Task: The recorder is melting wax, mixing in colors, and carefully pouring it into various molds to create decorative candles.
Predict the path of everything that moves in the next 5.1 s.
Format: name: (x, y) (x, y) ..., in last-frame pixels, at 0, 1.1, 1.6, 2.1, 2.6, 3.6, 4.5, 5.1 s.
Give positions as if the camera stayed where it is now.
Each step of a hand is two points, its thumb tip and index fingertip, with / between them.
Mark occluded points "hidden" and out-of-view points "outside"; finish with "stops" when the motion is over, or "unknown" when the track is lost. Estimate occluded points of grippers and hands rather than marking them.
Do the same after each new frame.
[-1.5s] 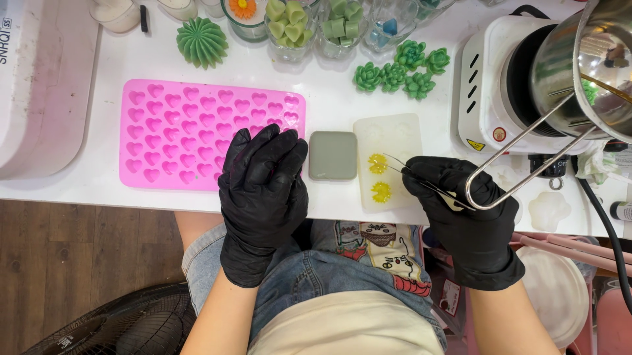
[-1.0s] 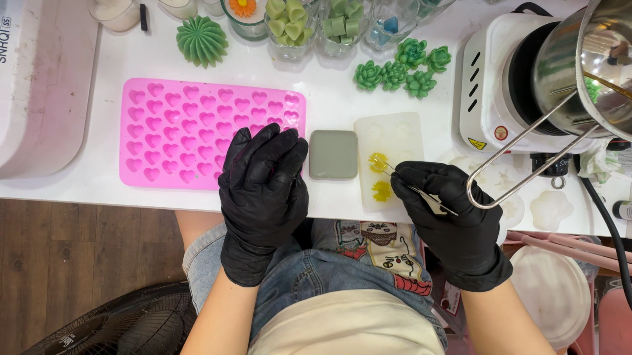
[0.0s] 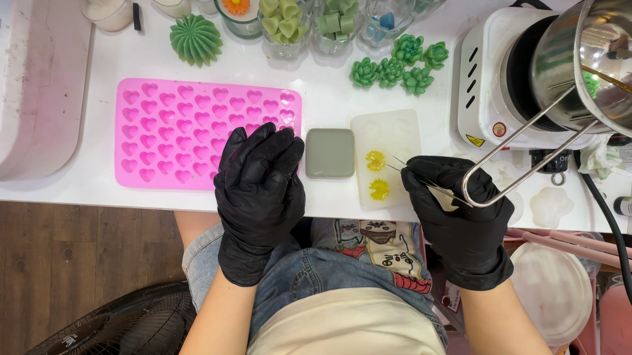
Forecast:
right hand: (413, 178)/(421, 166) (420, 179)/(427, 168) (415, 184)/(422, 170) (415, 182)/(422, 171) (413, 184)/(419, 172) (418, 180)/(422, 168) (413, 183)/(416, 169) (403, 185)/(409, 169)

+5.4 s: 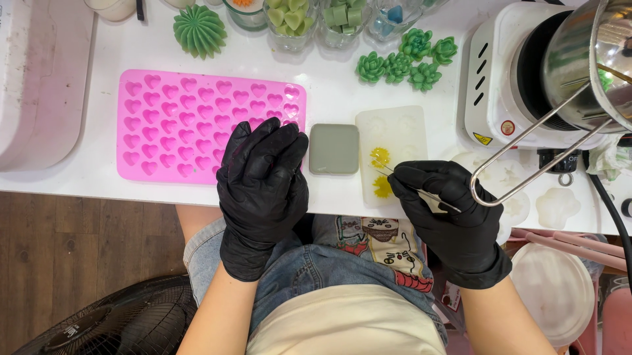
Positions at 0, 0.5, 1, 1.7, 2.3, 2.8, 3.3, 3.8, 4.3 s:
metal tweezers: (418, 190) (420, 188) (411, 187) (413, 185) (413, 172) (410, 172) (420, 174) (431, 178) (517, 203)
right hand: (397, 190)/(408, 175) (400, 186)/(409, 171) (394, 185)/(400, 170) (395, 180)/(405, 166) (404, 175)/(400, 154) (402, 175)/(397, 156) (413, 173)/(411, 157) (427, 176)/(422, 161) (493, 200)/(507, 189)

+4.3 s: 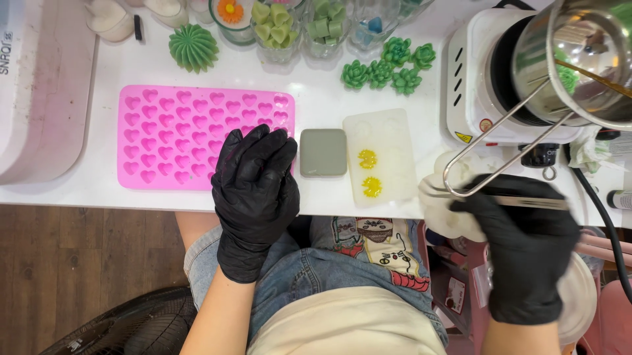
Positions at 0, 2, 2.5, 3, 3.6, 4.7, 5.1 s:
long gold stirring spoon: (607, 84) outside outside outside (599, 92) stops
right hand: (476, 197)/(488, 186) outside outside outside (549, 179)/(555, 178) (521, 172)/(531, 173) (525, 174)/(537, 176)

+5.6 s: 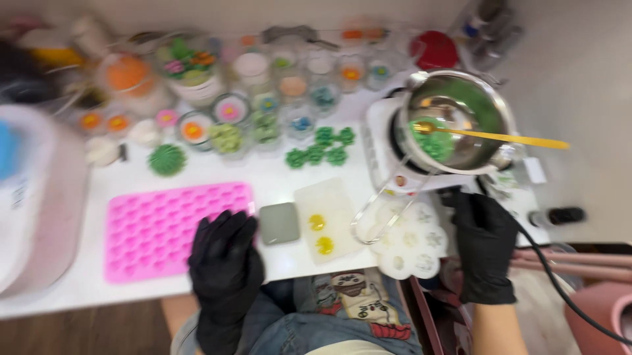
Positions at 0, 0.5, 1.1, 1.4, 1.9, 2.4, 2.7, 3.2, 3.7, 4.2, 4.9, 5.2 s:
left hand: (245, 246)/(253, 222) (261, 225)/(239, 191) (268, 222)/(226, 186) (185, 216)/(162, 179) (151, 283)/(129, 273) (165, 273)/(144, 278) (162, 268)/(141, 273) (142, 272)/(130, 258) (268, 166)/(268, 154) (434, 129)/(439, 112) (404, 139)/(414, 119) (248, 213)/(253, 201)
right hand: (458, 197)/(456, 195) (488, 199)/(467, 205) (481, 198)/(460, 200) (483, 188)/(468, 190) (442, 221)/(430, 225) (435, 251)/(420, 251) (437, 256)/(422, 255) (435, 247)/(421, 249) (466, 210)/(456, 213) (461, 219)/(453, 217) (506, 211)/(485, 210) (568, 152)/(560, 137)

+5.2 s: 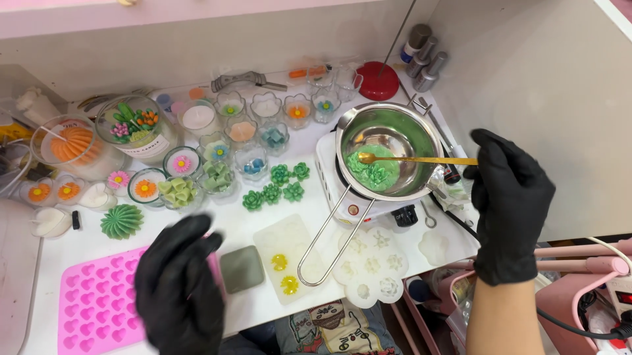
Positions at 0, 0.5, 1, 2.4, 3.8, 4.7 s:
long gold stirring spoon: (422, 160) (442, 147) (451, 156) (473, 167) (451, 170) (442, 173)
steel melting pot with wire handle: (388, 151) (388, 151) (388, 151) (414, 161) (395, 144) (395, 144)
left hand: (197, 252)/(201, 239) (169, 293)/(164, 278) (358, 257)/(328, 209) (383, 245)/(367, 193) (333, 239)/(309, 199) (168, 282)/(164, 259)
right hand: (487, 150)/(479, 137) (473, 134)/(462, 137) (480, 138)/(469, 142) (522, 155)/(500, 156) (473, 183)/(482, 179) (462, 178)/(465, 176)

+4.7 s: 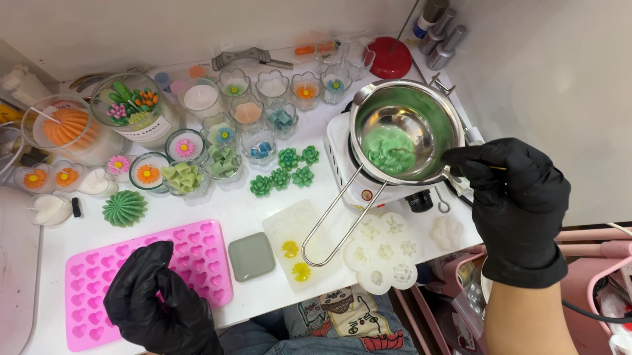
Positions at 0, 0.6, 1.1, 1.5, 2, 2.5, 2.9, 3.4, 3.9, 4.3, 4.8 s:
long gold stirring spoon: (449, 160) (439, 140) (432, 141) (434, 131) (448, 129) (435, 141) (438, 129) (433, 119) (465, 133) (448, 139) (456, 135)
left hand: (161, 278)/(156, 255) (167, 271)/(162, 252) (171, 266)/(164, 250) (174, 264)/(168, 249) (174, 264)/(168, 249) (174, 261)/(169, 249) (175, 262)/(170, 251) (177, 260)/(173, 248) stops
right hand: (472, 166)/(476, 164) (471, 149)/(456, 142) (456, 135)/(450, 138) (459, 119)/(449, 121) (473, 116)/(466, 115) (453, 125)/(448, 123) (455, 120)/(453, 115) (455, 126)/(458, 117) (497, 101)/(484, 108) (482, 101)/(470, 109) (495, 96)/(480, 107)

